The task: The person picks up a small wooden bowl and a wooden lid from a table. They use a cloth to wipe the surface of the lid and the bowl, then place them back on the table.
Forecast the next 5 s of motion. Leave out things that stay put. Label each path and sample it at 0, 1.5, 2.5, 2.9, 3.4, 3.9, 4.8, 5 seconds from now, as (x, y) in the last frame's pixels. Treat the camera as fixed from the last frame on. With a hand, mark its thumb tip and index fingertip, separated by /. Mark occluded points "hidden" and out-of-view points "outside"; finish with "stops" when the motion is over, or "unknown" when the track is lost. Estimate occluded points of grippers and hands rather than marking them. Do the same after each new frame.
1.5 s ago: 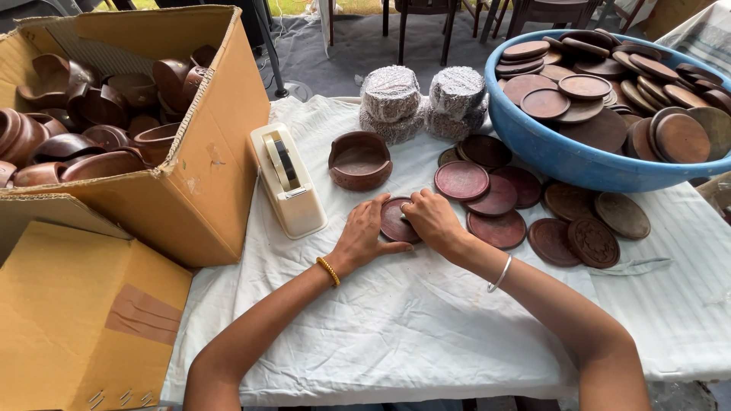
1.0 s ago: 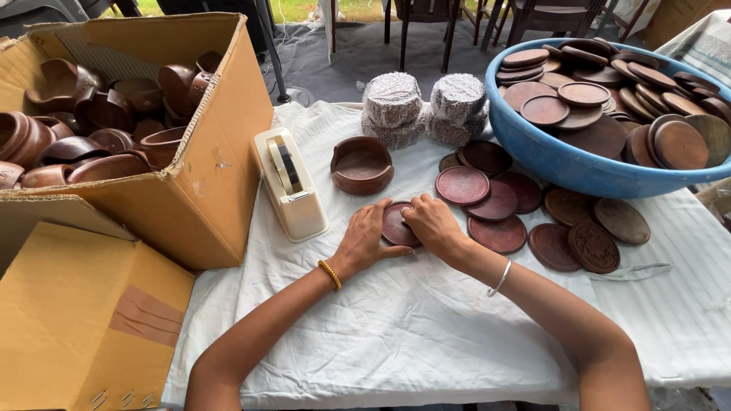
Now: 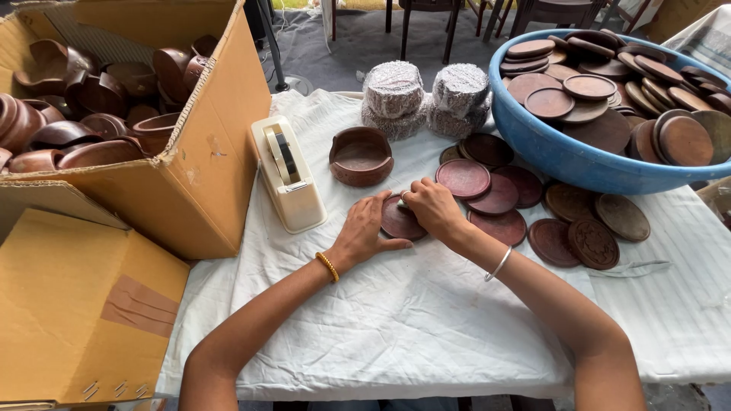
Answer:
right hand: (414, 202)/(409, 197) (412, 200)/(405, 193) (407, 200)/(400, 192) (403, 206)/(397, 198) (398, 210)/(389, 203) (397, 213)/(387, 205) (410, 204)/(403, 197) (402, 221)/(393, 212)

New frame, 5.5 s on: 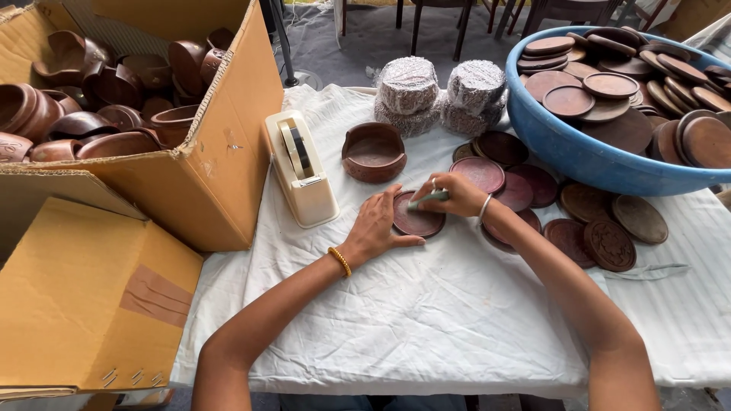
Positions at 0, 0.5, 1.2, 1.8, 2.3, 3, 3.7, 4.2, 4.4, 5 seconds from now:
small pale green cloth: (429, 199) (419, 216) (417, 212) (412, 210) (422, 194) (416, 197) (417, 212) (417, 201) (416, 212) (414, 202)
right hand: (420, 212)/(414, 204) (413, 230)/(404, 220) (405, 223)/(398, 212) (404, 217)/(399, 207) (414, 197)/(411, 187) (408, 197)/(413, 190) (404, 218)/(401, 206) (407, 210)/(405, 199) (404, 215)/(401, 203) (408, 208)/(406, 198)

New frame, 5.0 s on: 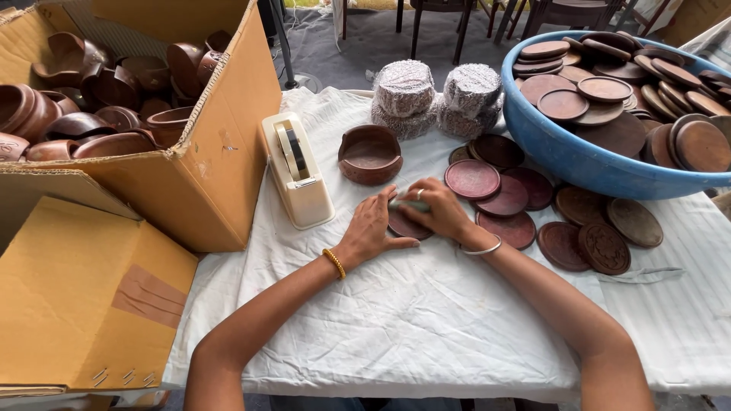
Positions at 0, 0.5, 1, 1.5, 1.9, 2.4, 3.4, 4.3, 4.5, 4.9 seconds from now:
round dark wooden lid: (409, 218) (408, 217) (406, 216) (401, 201) (395, 206) (400, 202) (399, 208) (395, 194) (387, 193) (386, 194)
small pale green cloth: (410, 204) (412, 200) (410, 199) (418, 179) (418, 187) (419, 196) (408, 212) (418, 189) (412, 187) (408, 189)
left hand: (417, 247)/(393, 185) (417, 247)/(392, 185) (417, 243)/(390, 183) (407, 230)/(382, 167) (398, 215)/(394, 197) (396, 208)/(391, 196) (399, 211)/(397, 199) (393, 199)/(381, 193) (389, 193)/(379, 184) (381, 186)/(375, 183)
right hand: (404, 211)/(402, 200) (403, 206)/(401, 196) (401, 202)/(399, 192) (416, 188)/(413, 166) (412, 202)/(396, 190) (420, 189)/(411, 182) (413, 204)/(402, 190) (405, 204)/(418, 169) (408, 204)/(415, 164) (412, 196)/(411, 160)

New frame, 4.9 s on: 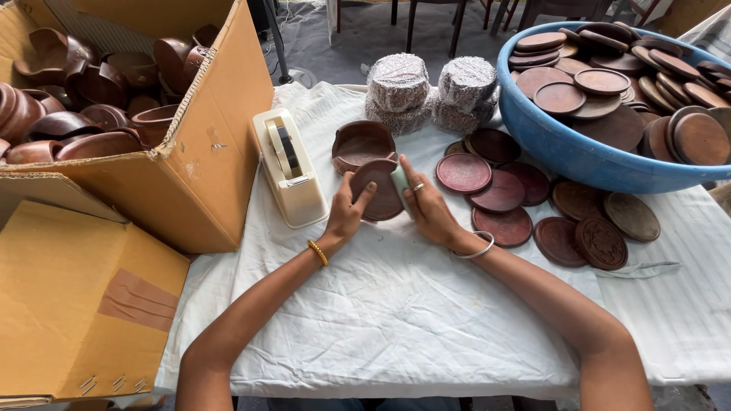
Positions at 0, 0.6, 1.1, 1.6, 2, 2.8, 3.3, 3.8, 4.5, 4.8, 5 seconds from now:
round dark wooden lid: (378, 191) (376, 187) (369, 182) (379, 198) (391, 222) (390, 211) (388, 210) (394, 221) (384, 200) (383, 202) (386, 215)
left hand: (373, 183)/(367, 179) (371, 179)/(366, 177) (360, 175)/(355, 173) (364, 178)/(374, 179) (388, 201)/(394, 198) (384, 193)/(387, 193) (381, 191)/(383, 194) (392, 205)/(395, 202) (370, 180)/(371, 190) (385, 198)/(384, 202) (386, 215)/(384, 222)
right hand: (404, 192)/(403, 156) (404, 188)/(401, 154) (403, 189)/(400, 157) (402, 189)/(392, 163) (402, 190)/(390, 166) (401, 190)/(390, 166) (403, 188)/(392, 164) (397, 193)/(388, 169) (399, 188)/(390, 164) (403, 186)/(395, 164) (397, 194)/(385, 170)

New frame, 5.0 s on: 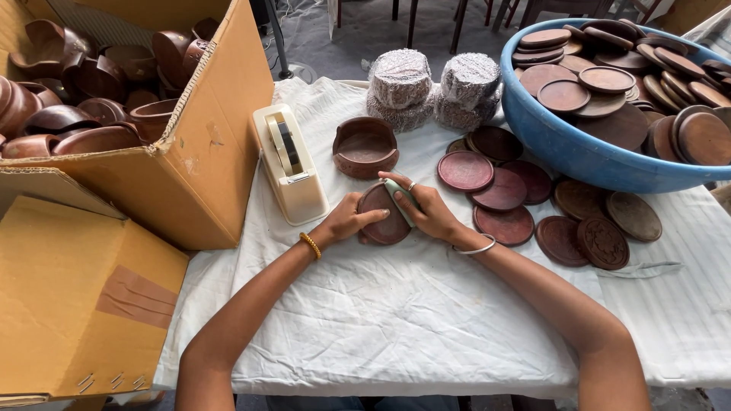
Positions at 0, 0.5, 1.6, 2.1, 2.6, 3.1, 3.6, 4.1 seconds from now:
round dark wooden lid: (385, 213) (380, 205) (382, 207) (380, 201) (375, 202) (372, 194) stops
small pale green cloth: (399, 198) (404, 198) (404, 189) (403, 192) (382, 183) stops
left hand: (385, 213)/(383, 220) (379, 206)/(381, 215) (385, 215)/(386, 208) (382, 207)/(375, 212) (367, 185)/(371, 182) (361, 178)/(362, 182) stops
right hand: (396, 192)/(385, 168) (397, 191)/(388, 167) (399, 191)/(394, 168) (395, 197)/(394, 170) (397, 196)/(388, 162) (389, 199)/(379, 187) (390, 195)/(378, 174) (393, 198)/(377, 175)

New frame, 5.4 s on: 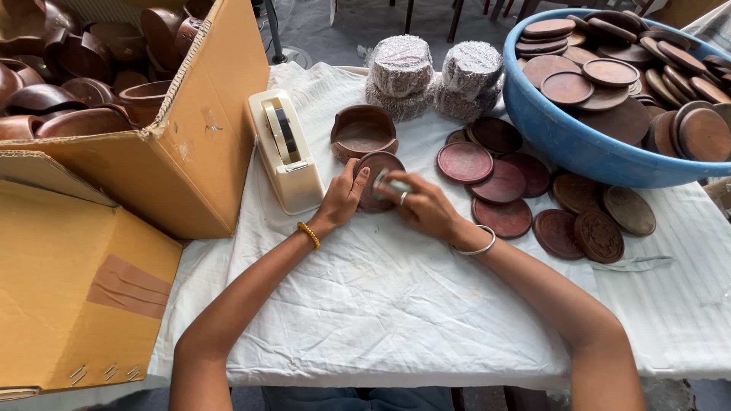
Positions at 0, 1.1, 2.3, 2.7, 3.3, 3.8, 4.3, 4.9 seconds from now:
round dark wooden lid: (378, 182) (387, 182) (390, 179) (394, 175) (389, 176) (392, 174) (390, 176) (389, 180)
small pale green cloth: (394, 184) (396, 166) (398, 166) (383, 185) (399, 182) (390, 201) (386, 205) (401, 167)
left hand: (367, 168)/(366, 170) (382, 201)/(375, 178) (389, 206)/(376, 178) (389, 206)/(379, 178) (380, 183)/(376, 176) (377, 181)/(374, 174) (376, 183)/(373, 177) (383, 201)/(372, 186)
right hand: (400, 202)/(373, 187) (403, 188)/(386, 161) (405, 180)/(393, 166) (395, 196)/(383, 188) (398, 190)/(390, 175) (392, 208)/(385, 197) (393, 212)/(383, 199) (409, 180)/(401, 166)

